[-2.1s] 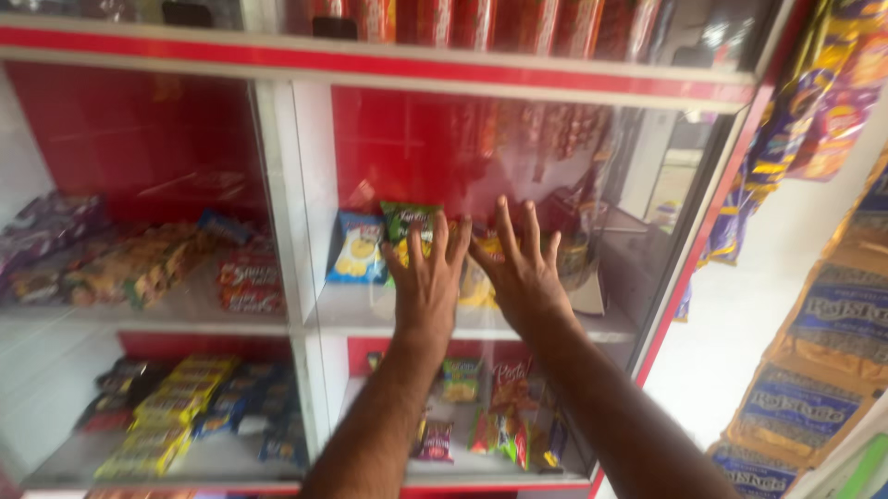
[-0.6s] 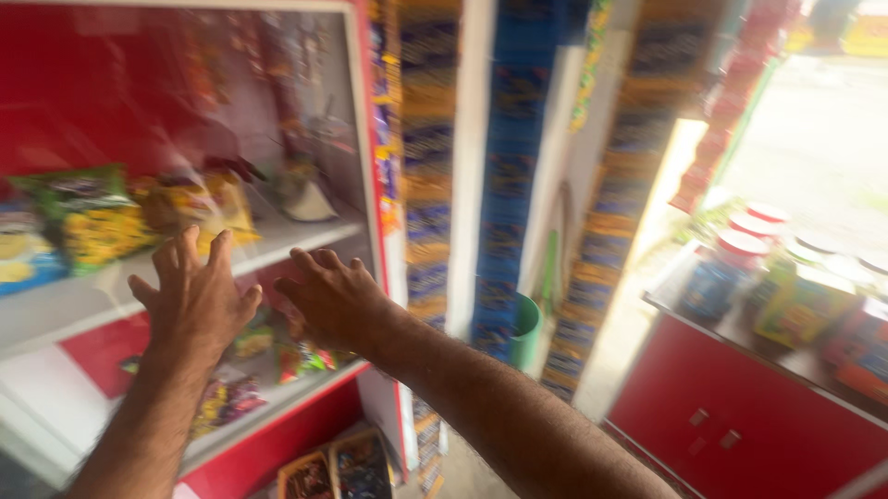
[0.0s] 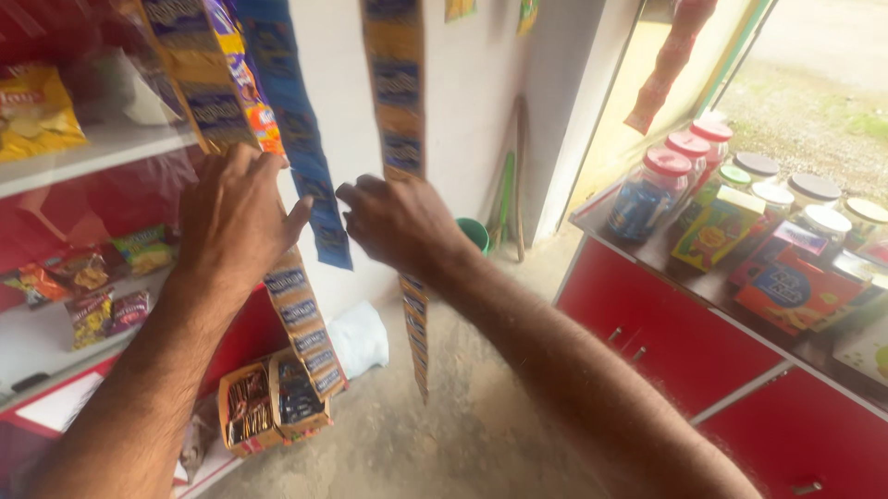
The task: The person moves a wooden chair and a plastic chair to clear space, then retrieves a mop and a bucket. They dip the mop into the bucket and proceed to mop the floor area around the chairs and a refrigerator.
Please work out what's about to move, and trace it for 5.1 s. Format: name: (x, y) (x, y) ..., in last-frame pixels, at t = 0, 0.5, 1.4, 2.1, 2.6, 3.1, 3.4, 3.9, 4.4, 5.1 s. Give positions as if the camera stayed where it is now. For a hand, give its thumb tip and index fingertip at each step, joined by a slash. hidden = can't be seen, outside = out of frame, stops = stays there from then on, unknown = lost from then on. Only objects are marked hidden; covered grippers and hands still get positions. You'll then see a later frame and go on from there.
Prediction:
left hand: (306, 204)/(274, 164) (321, 271)/(295, 243) (207, 372)/(166, 339) outside outside outside unknown
right hand: (346, 215)/(346, 196) (384, 262)/(381, 249) (235, 368)/(214, 339) outside outside outside unknown

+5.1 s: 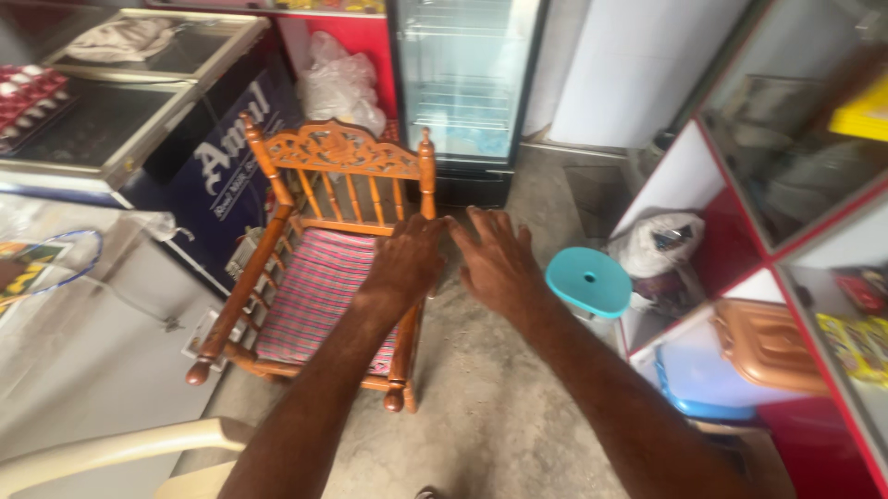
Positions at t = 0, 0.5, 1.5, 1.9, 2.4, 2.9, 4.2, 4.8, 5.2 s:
cream plastic chair: (153, 469) (153, 469) (153, 469) (153, 469) (153, 469) (153, 469) outside outside outside
left hand: (442, 259)/(442, 218) (375, 236)/(373, 207) (181, 326)/(162, 303) (124, 409)/(78, 400) (130, 477)/(77, 474) outside outside outside (69, 421)/(31, 399)
right hand: (463, 271)/(454, 218) (390, 252)/(378, 205) (202, 323)/(173, 290) (147, 405)/(85, 383) (145, 474)/(80, 462) outside outside outside (74, 443)/(14, 398)

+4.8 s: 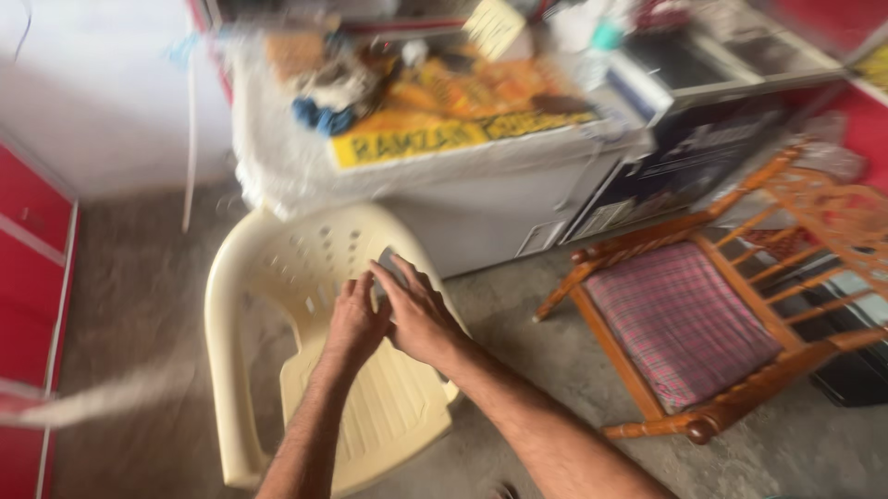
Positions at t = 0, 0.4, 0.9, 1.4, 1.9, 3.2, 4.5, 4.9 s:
left hand: (388, 300)/(370, 271) (570, 302)/(560, 258) (838, 356)/(849, 310) outside outside outside outside outside
right hand: (387, 323)/(376, 266) (568, 325)/(586, 262) (846, 385)/outside outside outside outside outside outside

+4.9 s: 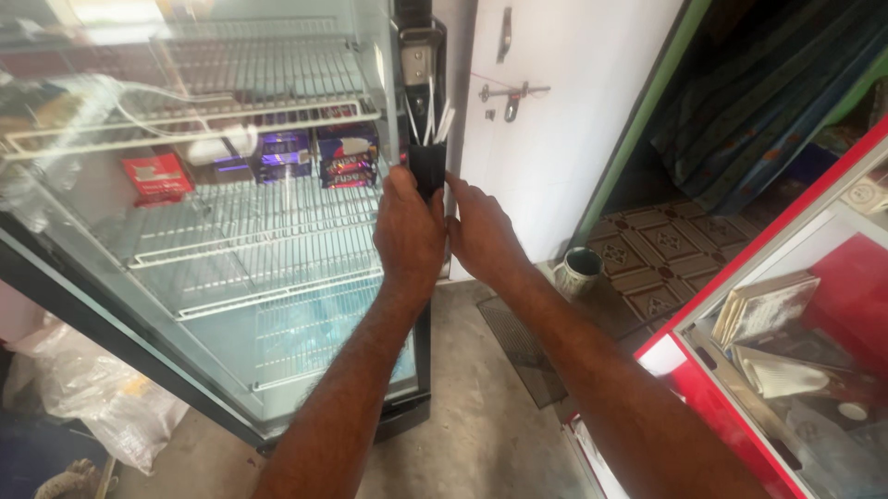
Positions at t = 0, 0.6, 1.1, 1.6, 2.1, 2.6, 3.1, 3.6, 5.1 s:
long-handled mop with teal collar: hidden hidden hidden hidden hidden (675, 255) (675, 255) (719, 220) (642, 130)
left hand: (440, 192)/(409, 179) (438, 168)/(414, 158) (446, 167)/(423, 167) (492, 219)/(483, 214) (562, 243)/(562, 220) (621, 215)/(625, 199) (659, 217)/(666, 207) (721, 245)/(719, 243) (680, 148)/(673, 152)
right hand: (453, 221)/(450, 173) (451, 196)/(454, 148) (453, 198)/(458, 153) (484, 240)/(488, 199) (558, 247)/(568, 208) (619, 221)/(628, 196) (654, 224)/(674, 213) (725, 228)/(762, 226) (667, 109)/(672, 119)

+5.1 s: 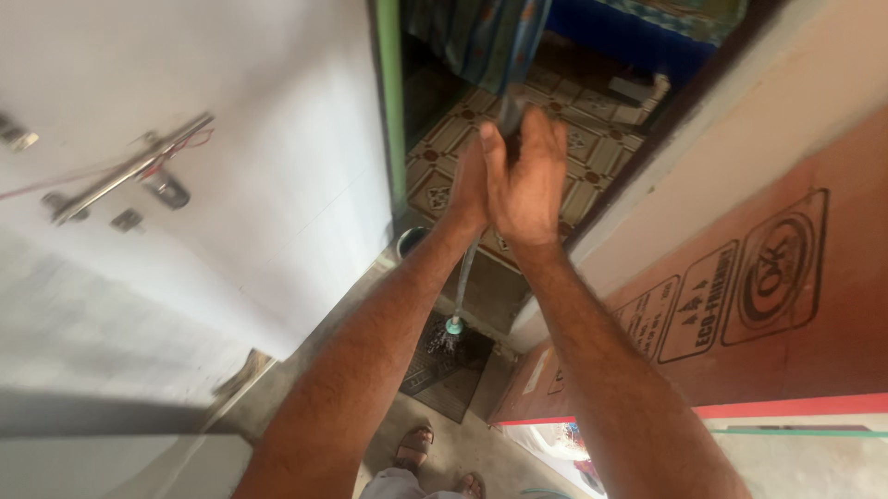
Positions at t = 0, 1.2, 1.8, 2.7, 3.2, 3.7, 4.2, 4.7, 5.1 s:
long-handled mop with teal collar: (473, 249) (358, 0) outside (421, 151) (427, 143) (436, 146) (437, 146) (436, 157) (416, 117)
left hand: (526, 157)/(516, 161) (506, 55)/(464, 31) (491, 53)/(464, 16) (450, 170)/(442, 174) (464, 150)/(448, 156) (468, 159)/(453, 158) (464, 162)/(450, 160) (459, 180)/(447, 176) (453, 151)/(447, 149)
right hand: (487, 128)/(502, 140) outside outside (420, 125)/(427, 152) (424, 120)/(431, 142) (434, 123)/(440, 145) (433, 125)/(440, 149) (430, 129)/(431, 152) (417, 60)/(425, 105)

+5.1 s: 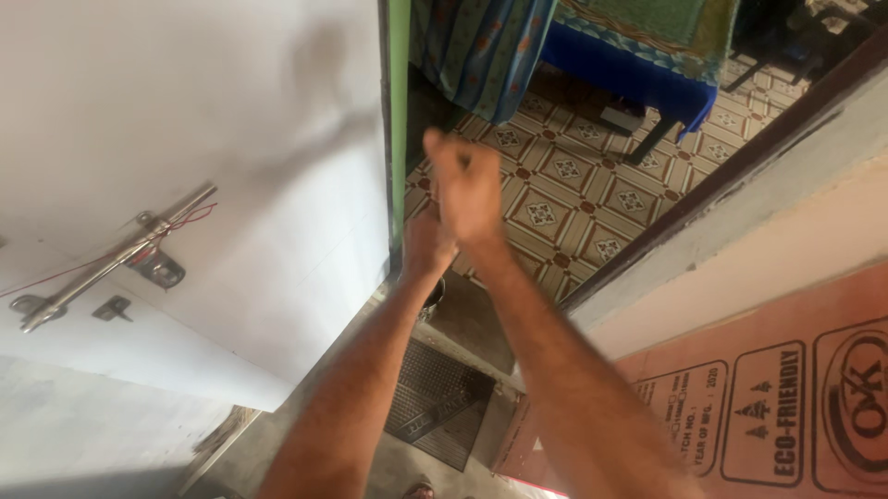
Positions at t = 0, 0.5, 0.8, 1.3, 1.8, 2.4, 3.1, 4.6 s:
long-handled mop with teal collar: (437, 208) (454, 128) (463, 100) (447, 228) (451, 244) (453, 163) (438, 230) (459, 330)
left hand: (462, 215)/(454, 210) (486, 122)/(469, 151) (503, 91)/(474, 127) (464, 234)/(453, 233) (459, 241)/(453, 234) (466, 175)/(452, 177) (454, 230)/(443, 230) (476, 287)/(459, 295)
right hand: (435, 137)/(443, 186) outside outside (439, 146)/(448, 195) (448, 168)/(455, 210) outside/(464, 60) (426, 133)/(435, 188) (450, 281)/(486, 352)

